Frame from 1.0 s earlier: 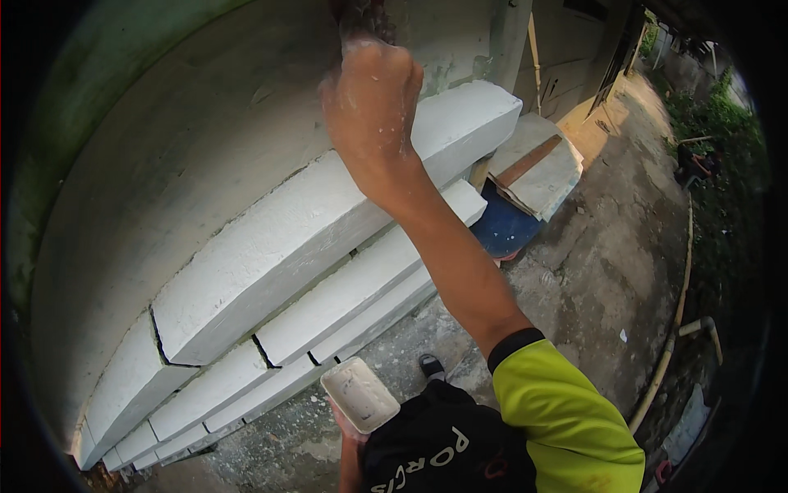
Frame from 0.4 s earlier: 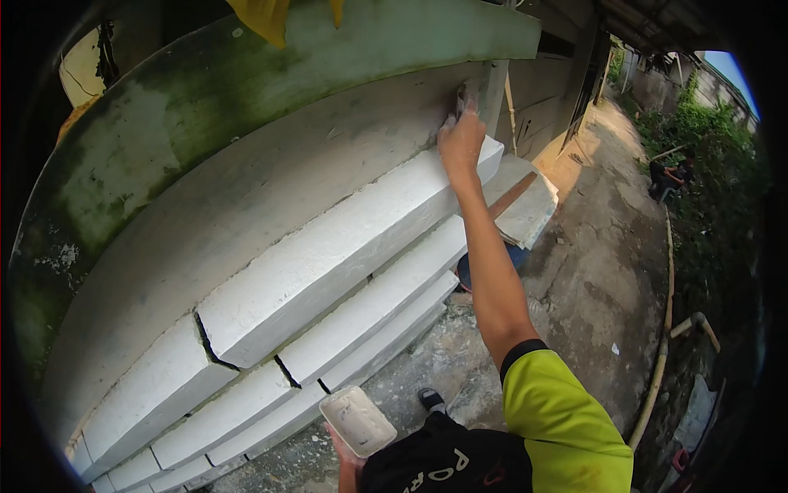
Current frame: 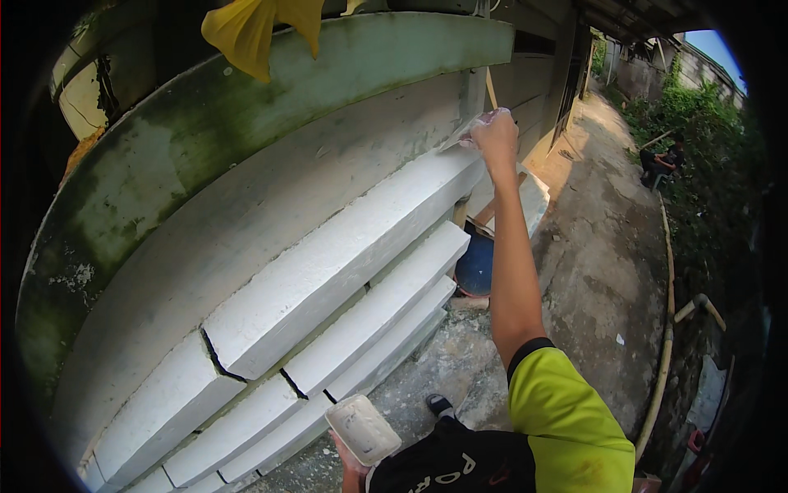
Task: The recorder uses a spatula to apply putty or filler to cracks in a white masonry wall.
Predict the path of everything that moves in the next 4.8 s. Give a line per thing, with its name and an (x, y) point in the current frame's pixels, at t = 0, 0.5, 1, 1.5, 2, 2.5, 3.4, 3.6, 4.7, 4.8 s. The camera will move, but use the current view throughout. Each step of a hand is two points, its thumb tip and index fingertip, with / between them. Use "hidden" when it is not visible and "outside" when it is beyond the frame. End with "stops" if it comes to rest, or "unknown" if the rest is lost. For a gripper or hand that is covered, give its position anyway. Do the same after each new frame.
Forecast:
putty-covered metal spatula: (461, 134) (421, 148) (408, 147) (402, 123) (440, 122) (451, 125) (413, 142) (428, 149) (412, 141) (417, 126)
right hand: (474, 128)/(476, 125) (433, 117)/(438, 129) (435, 115)/(438, 120) (396, 163)/(422, 126) (458, 100)/(462, 112) (467, 102)/(459, 115) (434, 112)/(443, 118) (447, 116)/(458, 121) (436, 108)/(450, 112) (437, 103)/(453, 105)

